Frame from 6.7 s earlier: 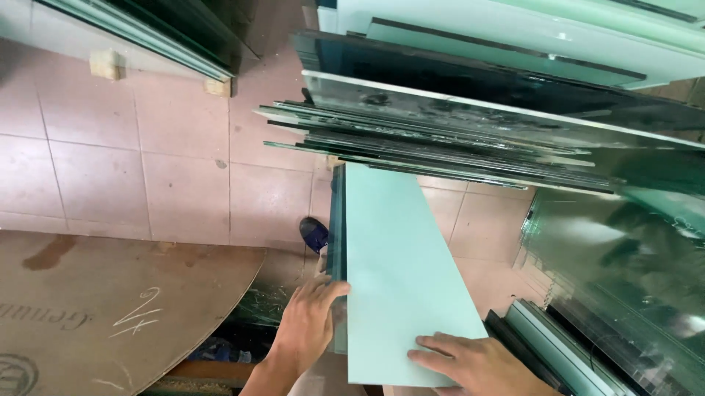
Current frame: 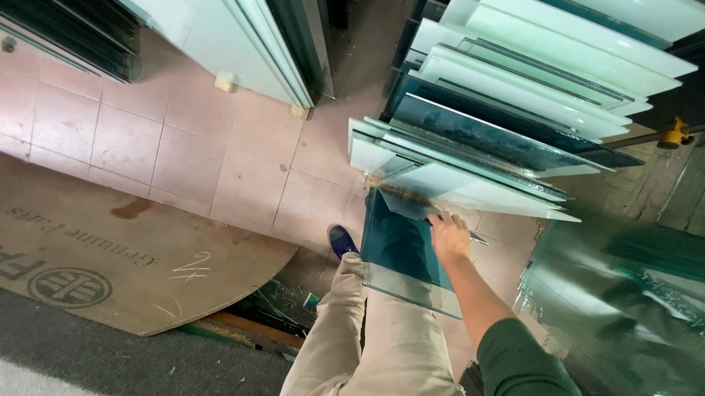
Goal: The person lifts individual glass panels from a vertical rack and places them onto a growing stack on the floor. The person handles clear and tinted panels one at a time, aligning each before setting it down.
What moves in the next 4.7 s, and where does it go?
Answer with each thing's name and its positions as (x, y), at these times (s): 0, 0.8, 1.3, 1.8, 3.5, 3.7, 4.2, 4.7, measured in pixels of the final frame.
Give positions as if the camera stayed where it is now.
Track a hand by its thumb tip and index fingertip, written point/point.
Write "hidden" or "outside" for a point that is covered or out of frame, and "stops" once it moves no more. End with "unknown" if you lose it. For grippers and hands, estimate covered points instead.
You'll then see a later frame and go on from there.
small grey tinted glass panel: (412, 209) (424, 212) (431, 187) stops
wide clear glass panel: (408, 259) (408, 259) (418, 252) (413, 256) (437, 223) (439, 221) (438, 222) (438, 191)
right hand: (427, 231)/(430, 220) (435, 234)/(423, 219) (409, 276)/(406, 256) (409, 291)/(406, 268) (462, 253)/(438, 236) (460, 246)/(438, 235) (448, 244)/(434, 236) (424, 309)/(411, 287)

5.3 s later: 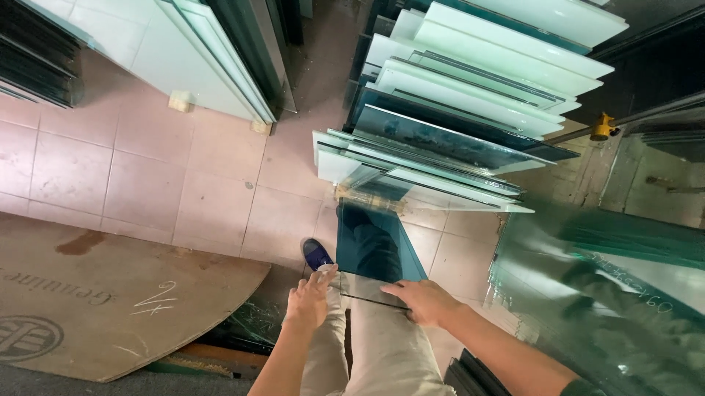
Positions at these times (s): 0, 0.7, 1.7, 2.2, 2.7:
clear glass panel with dark edge: (378, 260) (389, 222) (400, 209) (396, 196) (396, 196)
dark blue tinted glass panel: (374, 242) (374, 242) (374, 242) (385, 237) (387, 218)
left hand: (315, 302)/(335, 265) (297, 321)/(302, 286) (268, 359)/(269, 331) unknown
right hand: (410, 315)/(381, 290) (416, 249)/(390, 234) (417, 232)/(405, 216) (408, 274)/(390, 260) (407, 236)/(397, 232)

